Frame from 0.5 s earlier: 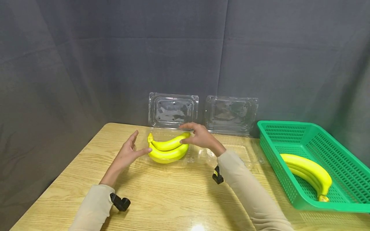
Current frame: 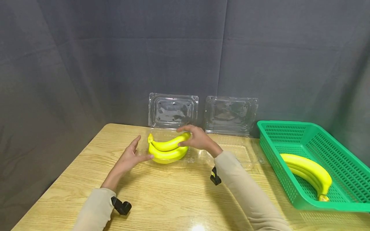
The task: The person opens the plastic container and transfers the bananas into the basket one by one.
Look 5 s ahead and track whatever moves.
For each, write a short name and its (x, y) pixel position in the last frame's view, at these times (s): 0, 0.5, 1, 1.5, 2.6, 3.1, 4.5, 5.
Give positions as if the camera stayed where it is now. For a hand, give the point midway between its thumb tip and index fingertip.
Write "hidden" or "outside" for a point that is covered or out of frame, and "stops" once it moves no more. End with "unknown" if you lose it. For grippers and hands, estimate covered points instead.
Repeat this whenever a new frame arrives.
bunch of yellow bananas: (168, 150) (168, 150) (168, 149) (168, 149) (169, 148) (169, 147) (169, 141) (169, 138)

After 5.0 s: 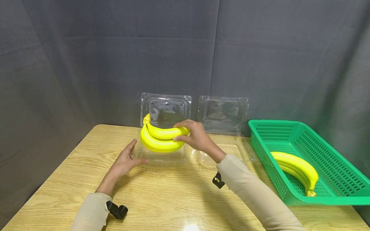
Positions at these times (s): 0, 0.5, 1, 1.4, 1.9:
bunch of yellow bananas: (162, 138) (169, 136) (179, 137) (186, 135) (198, 134)
right hand: (176, 132) (183, 131) (192, 131) (200, 130) (211, 130)

